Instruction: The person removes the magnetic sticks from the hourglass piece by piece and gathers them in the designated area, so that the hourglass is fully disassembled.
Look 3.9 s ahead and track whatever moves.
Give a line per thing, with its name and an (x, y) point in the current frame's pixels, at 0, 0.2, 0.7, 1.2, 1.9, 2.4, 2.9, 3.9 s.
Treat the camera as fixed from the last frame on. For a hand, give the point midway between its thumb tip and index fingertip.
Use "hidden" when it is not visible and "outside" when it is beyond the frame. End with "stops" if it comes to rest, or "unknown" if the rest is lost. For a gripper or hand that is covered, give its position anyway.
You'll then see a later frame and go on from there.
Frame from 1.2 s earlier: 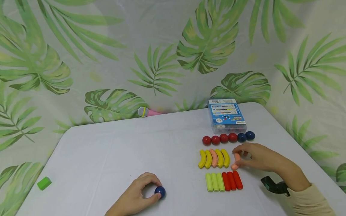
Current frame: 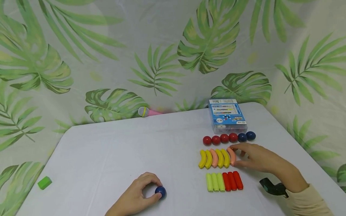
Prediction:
dark blue magnetic ball: (161, 193) (161, 192) (163, 191) (165, 191) (168, 196) (171, 198) (203, 157) (259, 134)
left hand: (165, 189) (165, 189) (166, 188) (166, 190) (166, 197) (166, 197) (166, 193) (165, 189)
right hand: (232, 157) (230, 154) (209, 168) (185, 191) (171, 197) (173, 198) (204, 157) (261, 133)

